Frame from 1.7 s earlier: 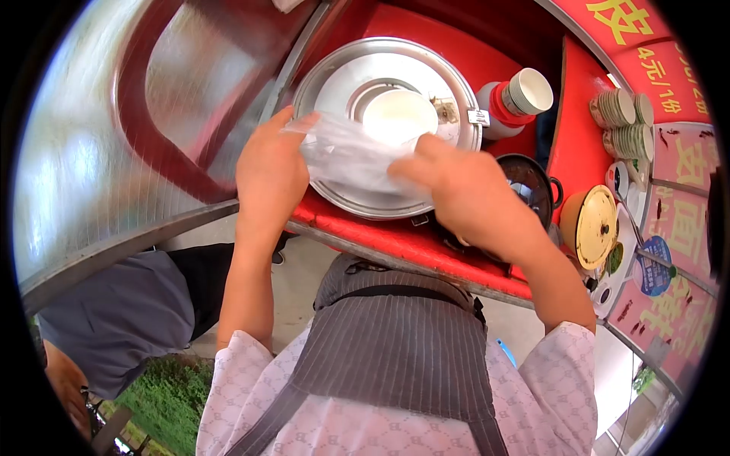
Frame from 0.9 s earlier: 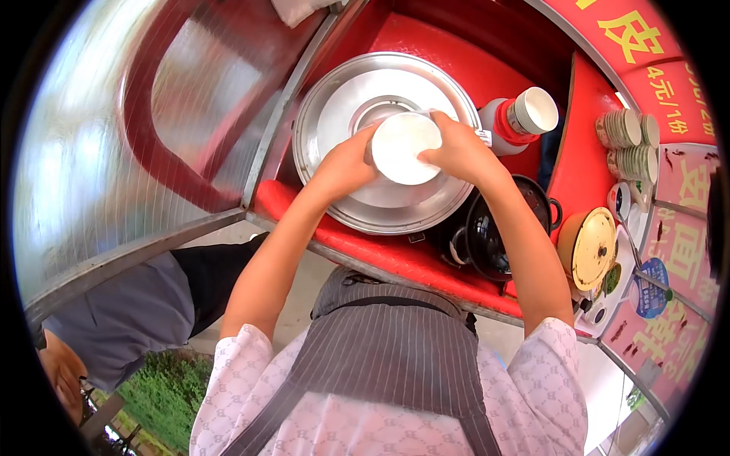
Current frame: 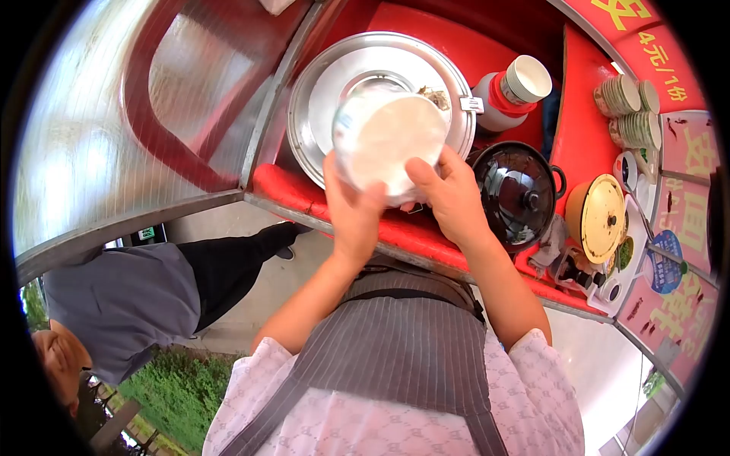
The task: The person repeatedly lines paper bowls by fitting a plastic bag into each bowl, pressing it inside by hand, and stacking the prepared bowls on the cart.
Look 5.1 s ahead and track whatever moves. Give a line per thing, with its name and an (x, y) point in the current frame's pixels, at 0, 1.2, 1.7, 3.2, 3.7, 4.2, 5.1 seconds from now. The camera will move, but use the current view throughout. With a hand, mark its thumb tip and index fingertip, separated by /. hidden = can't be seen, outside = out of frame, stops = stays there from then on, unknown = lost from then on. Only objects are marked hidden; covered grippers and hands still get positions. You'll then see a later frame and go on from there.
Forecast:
white paper bowl with green print: (391, 142) (518, 213) (577, 157) (604, 134) stops
clear plastic bag: (386, 146) (513, 212) (575, 156) (604, 134) stops
white paper bowl with green print: (529, 79) (529, 79) (529, 79) (529, 79) (529, 79) (530, 78) (501, 69)
left hand: (378, 182)/(354, 137) (516, 224)/(495, 191) (580, 230)/(535, 148) (391, 120)/(393, 117) outside outside (374, 226)/(395, 214)
right hand: (412, 161)/(409, 141) (521, 233)/(520, 212) (593, 172)/(600, 141) (622, 93)/(627, 99) (599, 142)/(604, 145) (549, 85)/(559, 97) (526, 83)/(521, 95)

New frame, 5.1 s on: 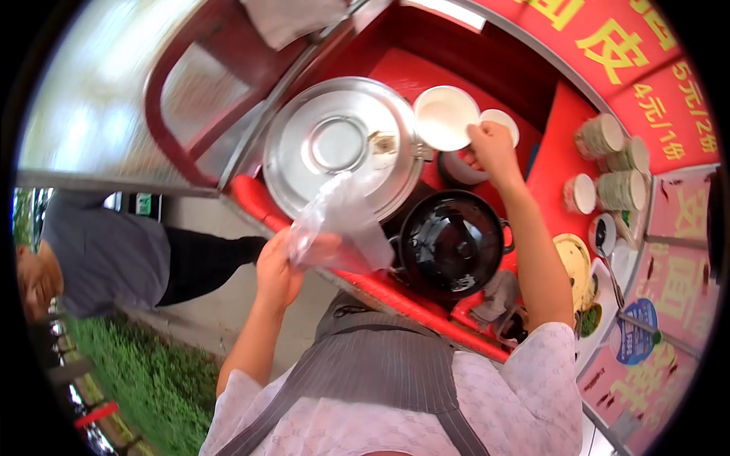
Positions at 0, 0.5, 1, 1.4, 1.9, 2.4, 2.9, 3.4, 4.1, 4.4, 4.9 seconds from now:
white paper bowl with green print: (446, 117) (345, 163) (345, 163) (345, 163) (345, 163) (345, 163) (345, 159) (366, 183) (289, 254) (369, 305) (353, 257)
clear plastic bag: (340, 226) (323, 246) (346, 256) (349, 260) (374, 261) (328, 163) (344, 157) (379, 196) (305, 259) (363, 311) (353, 257)
left hand: (288, 235)/(311, 231) (268, 242)/(294, 225) (302, 248)/(311, 247) (315, 255)/(320, 257) (336, 290)/(374, 277) (301, 180)/(308, 143) (327, 178)/(328, 136) (342, 209)/(341, 196) (255, 263)/(290, 228) (313, 286)/(367, 268) (345, 276)/(329, 248)
right hand: (471, 131)/(467, 143) (358, 253)/(350, 254) (378, 239)/(386, 253) (379, 245)/(395, 259) (413, 233)/(418, 225) (347, 148)/(342, 138) (367, 160)/(367, 120) (372, 195)/(367, 186) (354, 263)/(353, 230) (366, 256)/(372, 255) (365, 292)/(356, 278)

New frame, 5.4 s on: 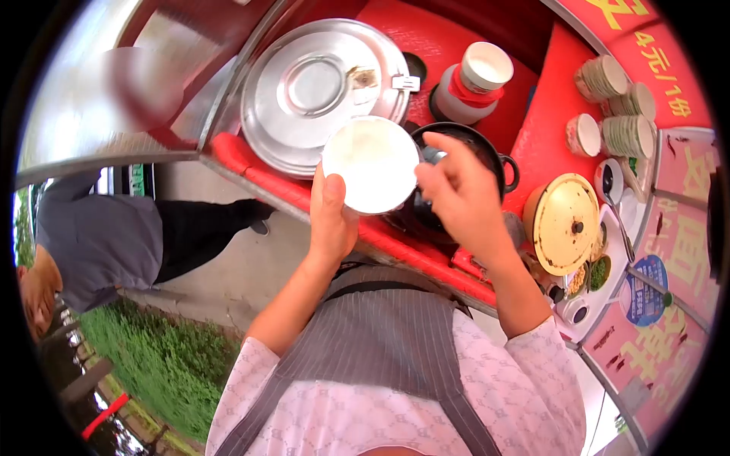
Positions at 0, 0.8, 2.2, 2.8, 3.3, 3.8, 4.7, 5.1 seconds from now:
white paper bowl with green print: (370, 164) (587, 135) stops
clear plastic bag: (370, 164) (584, 136) stops
white paper bowl with green print: (487, 66) (487, 66) (482, 66) (459, 35) (301, 92) stops
clear plastic bag: hidden hidden (261, 55) (280, 314) (281, 202) (263, 188) (312, 211) (286, 171)
left hand: (328, 177)/(347, 147) (436, 193)/(440, 167) (272, 103)/(267, 105) (281, 298)/(282, 301) (234, 207)/(249, 184) (196, 217)/(233, 186) (273, 214)/(265, 190) (252, 188)/(267, 146)
right hand: (419, 176)/(425, 153) (602, 146)/(610, 125) (507, 70)/(516, 78) (490, 38)/(500, 48) (326, 141)/(330, 138) (309, 194)/(315, 195) (311, 248)/(336, 241) (344, 167)/(307, 155)

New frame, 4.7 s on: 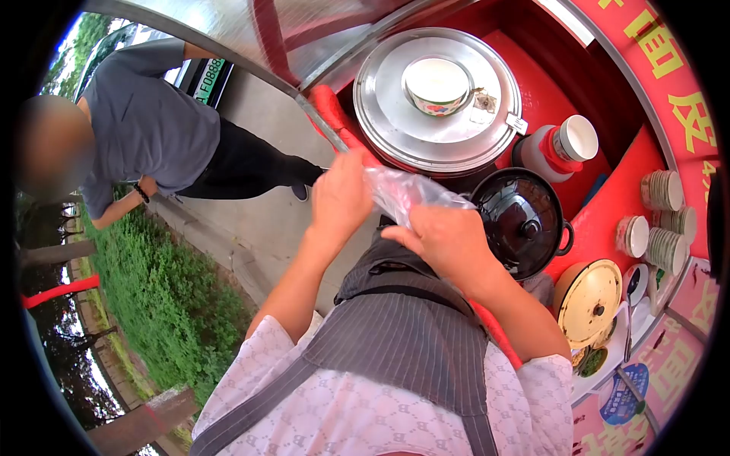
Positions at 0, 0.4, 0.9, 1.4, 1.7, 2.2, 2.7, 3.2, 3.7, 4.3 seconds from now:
white paper bowl with green print: (437, 85) (437, 85) (437, 85) (446, 81) (461, 99) (456, 145) (460, 210) (466, 189) (492, 169) (644, 238)
clear plastic bag: (411, 194) (412, 148) (434, 61) (444, 87) (458, 122) (445, 148) (458, 210) (459, 186) (486, 169) (640, 237)
left hand: (363, 180)/(367, 154) (365, 145)/(402, 115) (409, 60)/(416, 36) (420, 104)/(430, 75) (415, 112)/(420, 95) (441, 182)/(414, 131) (418, 173)/(460, 171) (461, 215)/(438, 176) (478, 178)/(460, 142) (525, 201)/(519, 162)
right hand: (400, 227)/(426, 230) (470, 169)/(442, 142) (445, 52)/(446, 44) (461, 94)/(465, 76) (471, 108)/(466, 94) (461, 164)/(468, 135) (476, 179)/(483, 173) (456, 211)/(461, 191) (519, 192)/(533, 172) (643, 257)/(658, 245)

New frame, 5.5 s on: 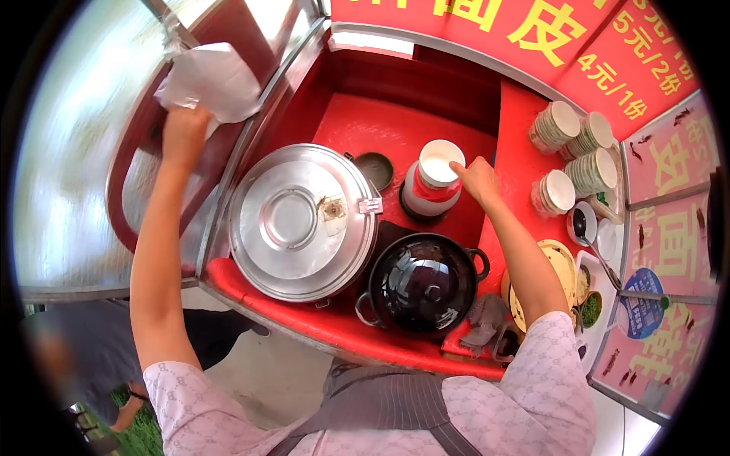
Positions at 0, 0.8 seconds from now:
white paper bowl with green print: (440, 163) (401, 151)
left hand: (210, 116)/(208, 114) (313, 354)/(327, 351)
right hand: (452, 167)/(473, 170) (424, 154)/(432, 165)

